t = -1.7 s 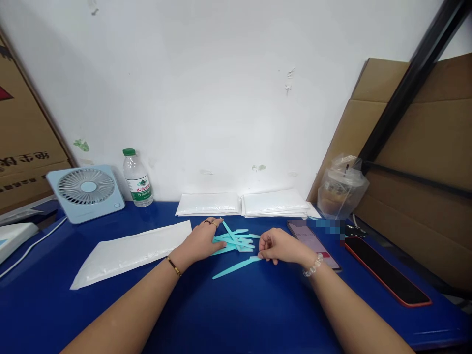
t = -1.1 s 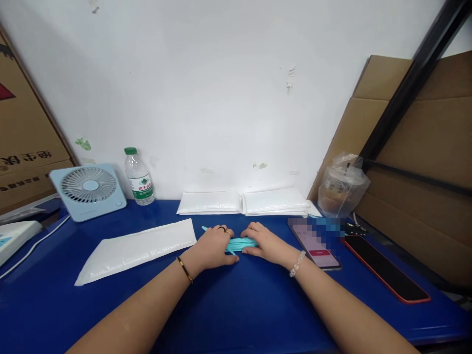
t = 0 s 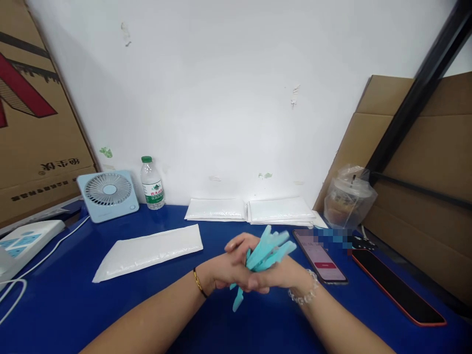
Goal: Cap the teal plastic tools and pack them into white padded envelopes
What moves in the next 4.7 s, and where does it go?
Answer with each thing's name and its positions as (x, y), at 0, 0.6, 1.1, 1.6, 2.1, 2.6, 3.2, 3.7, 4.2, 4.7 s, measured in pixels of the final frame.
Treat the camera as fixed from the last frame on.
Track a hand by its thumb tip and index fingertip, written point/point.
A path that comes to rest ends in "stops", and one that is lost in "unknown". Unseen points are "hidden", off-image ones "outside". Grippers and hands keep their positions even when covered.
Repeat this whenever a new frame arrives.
bunch of teal plastic tools: (260, 261) (277, 228) (296, 220) (272, 228) (278, 226) (238, 284) (283, 229) (224, 232) (214, 215) hidden
white padded envelope: (150, 251) (150, 251) (150, 251) (147, 251) (176, 225) (205, 240) (212, 233) (185, 242) (154, 244) (176, 266)
left hand: (269, 289)/(262, 278) (245, 273)/(245, 221) (250, 249)/(249, 256) (193, 264)/(203, 216) (190, 208)/(193, 191) (205, 210)/(218, 213) (217, 217)/(231, 218) (214, 217)/(223, 215) (214, 211)/(224, 201) (221, 253)/(232, 233)
right hand: (257, 281)/(243, 256) (265, 223)/(261, 223) (292, 207)/(288, 207) (261, 227)/(268, 236) (266, 222)/(263, 221) (230, 275)/(225, 263) (268, 221)/(251, 236) (211, 243)/(203, 229) (227, 239)/(219, 226) (227, 248)/(226, 246)

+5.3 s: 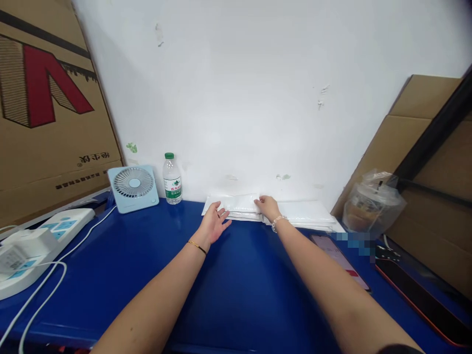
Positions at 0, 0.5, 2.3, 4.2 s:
white padded envelope: (299, 211) (298, 211) (269, 205) (188, 237)
bunch of teal plastic tools: hidden hidden (281, 249) (268, 249)
left hand: (221, 203)/(222, 202) (225, 209)/(229, 206) (258, 194)/(255, 187) (217, 223)/(212, 209)
right hand: (254, 198)/(256, 200) (319, 213)/(330, 202) unknown

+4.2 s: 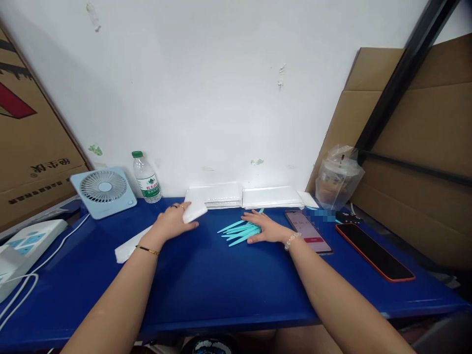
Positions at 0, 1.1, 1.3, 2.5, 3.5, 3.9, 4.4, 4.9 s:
bunch of teal plastic tools: (242, 231) (239, 249) stops
teal plastic tool: hidden (240, 229) (239, 230) (233, 220) (239, 224) (239, 224) hidden hidden
clear plastic cap: hidden hidden (251, 228) (259, 213) (254, 219) stops
left hand: (192, 215)/(187, 203) (234, 228)/(235, 228) (236, 232)/(235, 230) (224, 222)/(228, 225) (240, 240)/(238, 242) (235, 232)/(237, 219) (242, 234)/(242, 233) (238, 236)/(237, 230)
right hand: (250, 242)/(242, 217) (253, 230)/(252, 226) (250, 228)/(252, 229) (262, 214)/(262, 214) (253, 237)/(255, 237) (259, 231)/(260, 230) (256, 235)/(258, 234) (261, 238)/(263, 236)

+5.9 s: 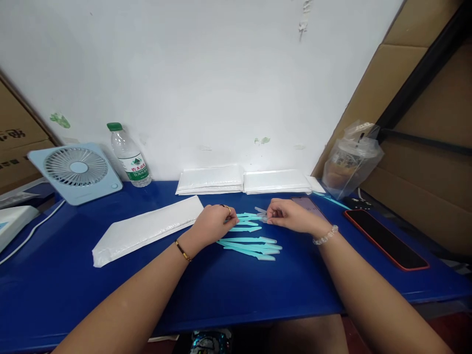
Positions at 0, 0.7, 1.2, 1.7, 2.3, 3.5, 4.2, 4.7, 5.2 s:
teal plastic tool: hidden hidden hidden hidden hidden (246, 253) (246, 253) (243, 243) (239, 209)
clear plastic cap: hidden hidden hidden hidden hidden (268, 260) (268, 260) (260, 243) (271, 198)
left hand: (238, 220)/(234, 226) (233, 214)/(232, 214) (233, 215)/(233, 214) (244, 240)/(241, 236) (233, 220)/(230, 222) (241, 229)/(240, 214) (238, 223)/(238, 224) (247, 223)/(246, 220) (236, 209)/(236, 214)

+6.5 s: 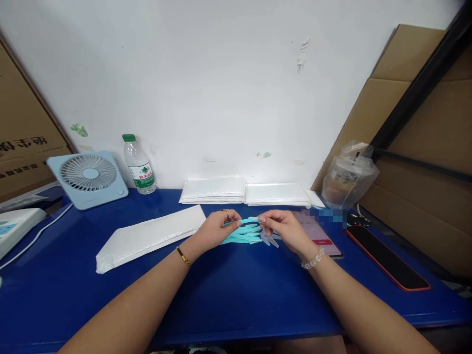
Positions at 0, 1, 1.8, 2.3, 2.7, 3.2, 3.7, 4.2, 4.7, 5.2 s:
left hand: (241, 222)/(241, 226) (246, 239)/(254, 228) (237, 230)/(234, 228) (234, 227)/(231, 230) (233, 223)/(230, 226) (234, 223)/(232, 226) (233, 215)/(231, 219) (233, 215)/(231, 219) (235, 228)/(235, 227) (233, 225)/(230, 228)
right hand: (260, 219)/(259, 223) (273, 210)/(269, 207) (263, 222)/(264, 223) (269, 214)/(270, 216) (269, 217)/(271, 218) (263, 220)/(265, 222) (270, 210)/(271, 210) (262, 214)/(263, 216) (265, 230)/(262, 232) (267, 231)/(266, 233)

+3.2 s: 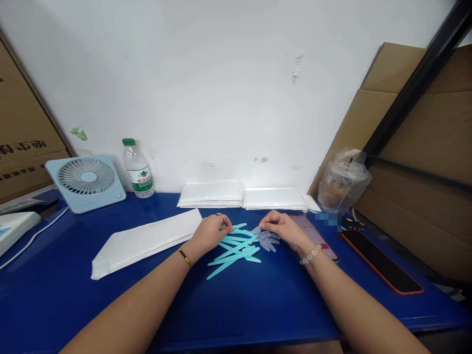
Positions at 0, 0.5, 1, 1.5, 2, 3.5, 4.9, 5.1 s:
teal plastic tool: (236, 226) (240, 219) (243, 219) (238, 223) stops
teal plastic tool: hidden hidden hidden hidden hidden (242, 242) (244, 223) (245, 226)
clear plastic cap: (256, 229) (261, 216) (257, 218) hidden hidden hidden hidden hidden
clear plastic cap: hidden hidden hidden hidden hidden (271, 239) (257, 219) (255, 226)
left hand: (232, 227)/(230, 230) (231, 219)/(229, 223) (231, 219)/(229, 223) (233, 232)/(233, 231) (231, 229)/(228, 232) (241, 248)/(236, 247) (239, 223)/(238, 240) (240, 226)/(239, 242)
right hand: (261, 224)/(263, 226) (267, 214)/(268, 215) (260, 219)/(260, 220) (262, 234)/(259, 236) (265, 235)/(263, 237) (278, 239)/(276, 239) (265, 220)/(264, 219) (259, 225)/(255, 223)

